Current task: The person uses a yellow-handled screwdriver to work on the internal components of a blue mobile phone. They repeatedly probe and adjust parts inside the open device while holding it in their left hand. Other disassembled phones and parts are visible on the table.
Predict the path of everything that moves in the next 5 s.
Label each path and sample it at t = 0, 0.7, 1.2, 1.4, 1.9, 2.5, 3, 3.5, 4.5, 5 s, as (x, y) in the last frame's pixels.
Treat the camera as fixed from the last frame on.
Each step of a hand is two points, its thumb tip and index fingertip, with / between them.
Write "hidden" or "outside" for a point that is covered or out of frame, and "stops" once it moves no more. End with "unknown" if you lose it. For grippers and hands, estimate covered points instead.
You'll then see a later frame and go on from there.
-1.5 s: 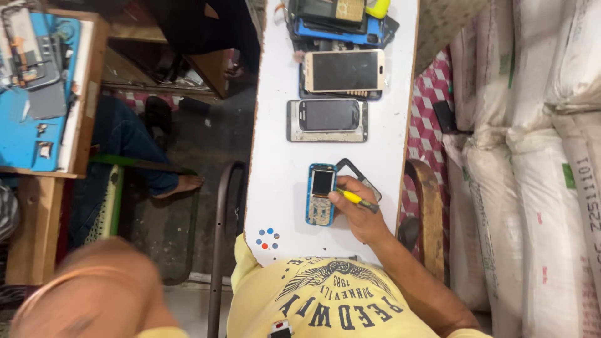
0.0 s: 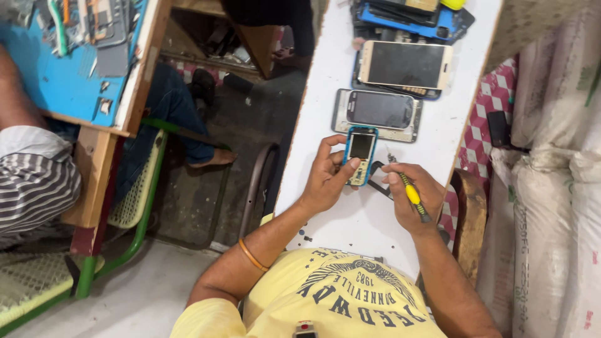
blue keypad mobile phone: (359, 156) (382, 171) (381, 170) (381, 170) (380, 168) (378, 164) (378, 165) (377, 176) (369, 173) (369, 169)
yellow-handled screwdriver: (412, 194) (424, 195) (416, 196) (414, 197) (417, 201) (421, 208) (418, 208) (415, 204) (416, 200) (477, 179)
left hand: (354, 162)/(349, 141) (372, 179)/(374, 158) (373, 179)/(377, 152) (372, 178)/(376, 152) (372, 177)/(376, 151) (370, 176)/(382, 165) (370, 175)/(381, 168) (379, 182)/(380, 174) (371, 174)/(369, 142) (353, 156)/(344, 126)
right hand: (391, 174)/(392, 167) (401, 175)/(415, 165) (390, 177)/(405, 168) (390, 178)/(405, 168) (394, 180)/(407, 172) (396, 183)/(409, 179) (395, 182)/(409, 180) (395, 182)/(406, 177) (396, 181)/(409, 173) (456, 163)/(468, 149)

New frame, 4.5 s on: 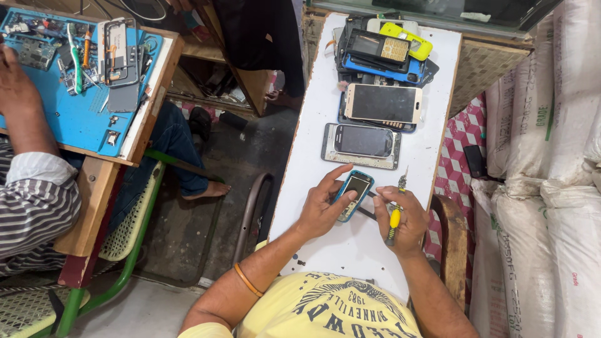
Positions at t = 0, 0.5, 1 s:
yellow-handled screwdriver: (395, 217) (447, 196) (448, 181)
left hand: (354, 195)/(350, 165) (337, 179)/(327, 152) (304, 145)/(310, 138)
right hand: (377, 200)/(387, 192) (428, 183)/(437, 170) (426, 178)/(429, 164)

